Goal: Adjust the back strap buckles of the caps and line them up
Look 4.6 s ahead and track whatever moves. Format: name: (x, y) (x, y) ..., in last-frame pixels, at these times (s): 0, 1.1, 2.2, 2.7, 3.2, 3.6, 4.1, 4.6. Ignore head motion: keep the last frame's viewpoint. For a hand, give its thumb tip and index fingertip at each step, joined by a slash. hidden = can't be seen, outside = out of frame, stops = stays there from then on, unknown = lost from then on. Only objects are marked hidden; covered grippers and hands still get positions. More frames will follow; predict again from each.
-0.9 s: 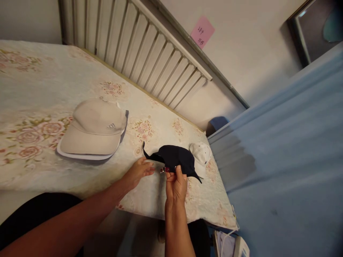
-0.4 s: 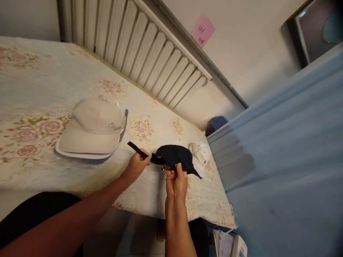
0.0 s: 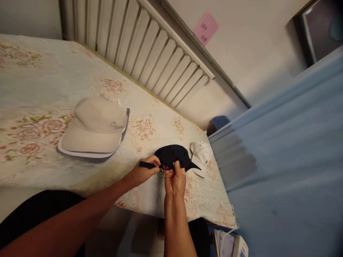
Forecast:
black baseball cap: (174, 156) (173, 156) (211, 197) (195, 197) (198, 201) (201, 209) (197, 217) (196, 217)
left hand: (159, 168)/(160, 166) (158, 166)/(158, 164) (205, 156)/(199, 158) (204, 177)/(202, 171) (206, 180)/(207, 176) (209, 180)/(206, 174) (208, 183)/(205, 178) (207, 183)/(204, 177)
right hand: (176, 161)/(179, 158) (168, 161)/(170, 165) (230, 176)/(230, 179) (211, 173)/(210, 176) (211, 175)/(210, 179) (215, 186)/(214, 185) (207, 187)/(207, 175) (206, 183)/(205, 176)

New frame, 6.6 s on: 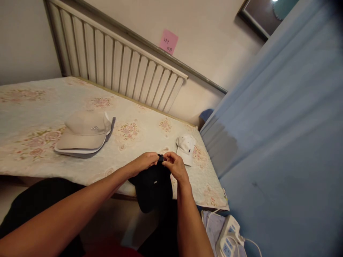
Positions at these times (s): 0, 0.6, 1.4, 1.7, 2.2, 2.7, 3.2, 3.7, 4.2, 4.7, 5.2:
left hand: (159, 158)/(156, 163) (160, 159)/(157, 164) (161, 159)/(157, 164) (161, 160)/(157, 164) (160, 160)/(159, 164) (161, 162)/(158, 161) (163, 164)/(162, 161) (158, 165)/(159, 163) (155, 165)/(156, 163) stops
right hand: (164, 163)/(163, 158) (164, 163)/(163, 158) (162, 163)/(163, 159) (161, 164)/(162, 158) (161, 164)/(162, 159) (161, 165)/(160, 160) (163, 163)/(162, 159) (171, 161)/(172, 159) (172, 164)/(173, 162) (174, 167)/(175, 166) (160, 168)/(161, 166)

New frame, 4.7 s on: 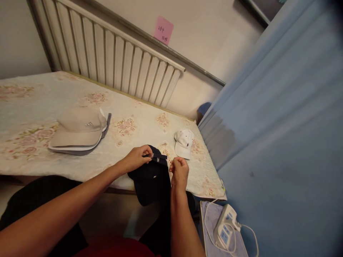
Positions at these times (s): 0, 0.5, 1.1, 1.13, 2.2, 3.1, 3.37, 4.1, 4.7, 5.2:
black baseball cap: (151, 177) (147, 176) (146, 176) (145, 176) (146, 176) (145, 173) (146, 173) (145, 172) (146, 176) (145, 177)
left hand: (151, 159)/(152, 157) (151, 161)/(152, 157) (152, 161)/(152, 157) (152, 162)/(152, 158) (153, 160)/(151, 156) (141, 166)/(137, 150) (134, 164)/(135, 151) (132, 165)/(132, 151) (149, 165)/(150, 159) (149, 166)/(151, 163)
right hand: (171, 160)/(172, 160) (157, 162)/(158, 160) (157, 160)/(159, 162) (157, 160)/(158, 162) (157, 158)/(157, 163) (165, 159)/(164, 156) (166, 159)/(165, 156) (164, 160)/(165, 156) (155, 161)/(160, 162) (152, 163)/(156, 163)

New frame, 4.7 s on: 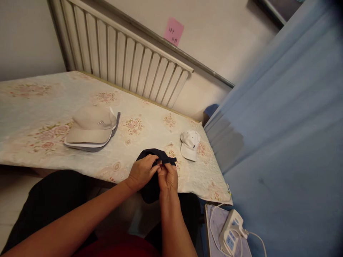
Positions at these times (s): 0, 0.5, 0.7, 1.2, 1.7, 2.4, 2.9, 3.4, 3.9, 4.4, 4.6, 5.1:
right hand: (164, 162)/(168, 162) (161, 163)/(164, 163) (160, 164)/(163, 164) (161, 163)/(163, 161) (161, 162)/(163, 161) stops

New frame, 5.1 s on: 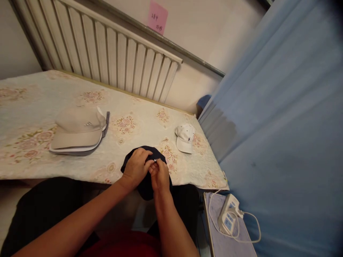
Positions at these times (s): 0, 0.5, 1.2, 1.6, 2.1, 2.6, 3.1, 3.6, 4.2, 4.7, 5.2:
black baseball cap: (146, 173) (146, 173) (147, 172) (148, 172) (151, 150) (147, 154) stops
left hand: (151, 160)/(153, 156) (150, 159)/(146, 159) (149, 157)/(145, 159) (148, 159)/(144, 159) (142, 150)/(139, 151) (140, 157)/(137, 159) (141, 159)/(137, 162) (139, 160)/(136, 163) stops
right hand: (158, 159)/(156, 160) (156, 160)/(156, 161) (153, 165)/(154, 157) (150, 164)/(151, 157) (146, 156)/(147, 150) (144, 158)/(146, 154) (143, 160)/(145, 156) (141, 162)/(143, 157) (140, 163)/(143, 161) (140, 163)/(145, 164) (141, 164)/(145, 163)

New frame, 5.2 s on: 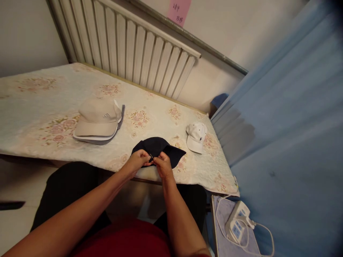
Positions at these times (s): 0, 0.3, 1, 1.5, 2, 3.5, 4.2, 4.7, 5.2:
left hand: (153, 157)/(148, 157) (152, 155)/(146, 158) (148, 160)/(148, 159) (149, 158)/(149, 156) (147, 161)/(150, 158) (135, 130)/(148, 127) (135, 131)/(148, 128) (136, 131)/(148, 126) (144, 132)/(154, 128)
right hand: (153, 158)/(156, 158) (153, 158)/(154, 151) (152, 159)/(154, 153) (152, 154)/(153, 153) (152, 148)/(154, 152) (177, 142)/(174, 137) (181, 142)/(177, 136) (181, 142)/(177, 137) (183, 145)/(179, 138)

